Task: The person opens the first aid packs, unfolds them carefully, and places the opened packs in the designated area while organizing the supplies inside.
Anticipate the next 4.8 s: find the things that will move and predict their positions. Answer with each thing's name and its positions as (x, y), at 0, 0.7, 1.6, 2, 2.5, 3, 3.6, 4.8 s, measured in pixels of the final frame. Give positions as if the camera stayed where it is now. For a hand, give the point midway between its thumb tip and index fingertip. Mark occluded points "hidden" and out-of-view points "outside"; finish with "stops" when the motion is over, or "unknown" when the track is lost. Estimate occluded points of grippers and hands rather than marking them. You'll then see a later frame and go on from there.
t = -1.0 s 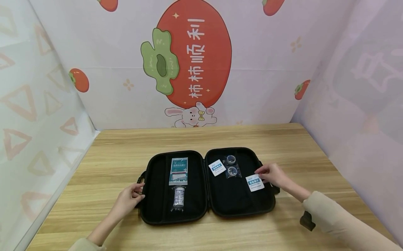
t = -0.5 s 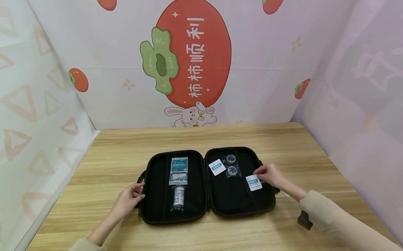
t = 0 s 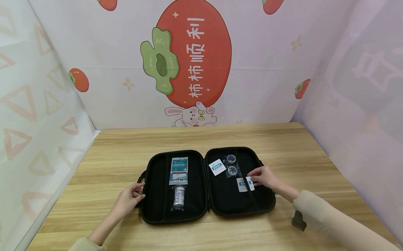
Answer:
white and blue alcohol wipe packet: (246, 184) (239, 185) stops
right hand: (250, 180) (245, 180) (248, 173) (242, 166) (229, 162) (219, 162) (217, 166) (223, 162)

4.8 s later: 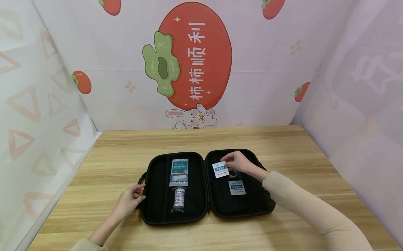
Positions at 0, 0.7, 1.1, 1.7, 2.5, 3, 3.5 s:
white and blue alcohol wipe packet: (220, 169) (233, 173) (243, 176) (256, 181) (260, 194) (256, 199) (250, 201)
right hand: (223, 164) (236, 168) (247, 170) (259, 176) (263, 188) (260, 193) (255, 196)

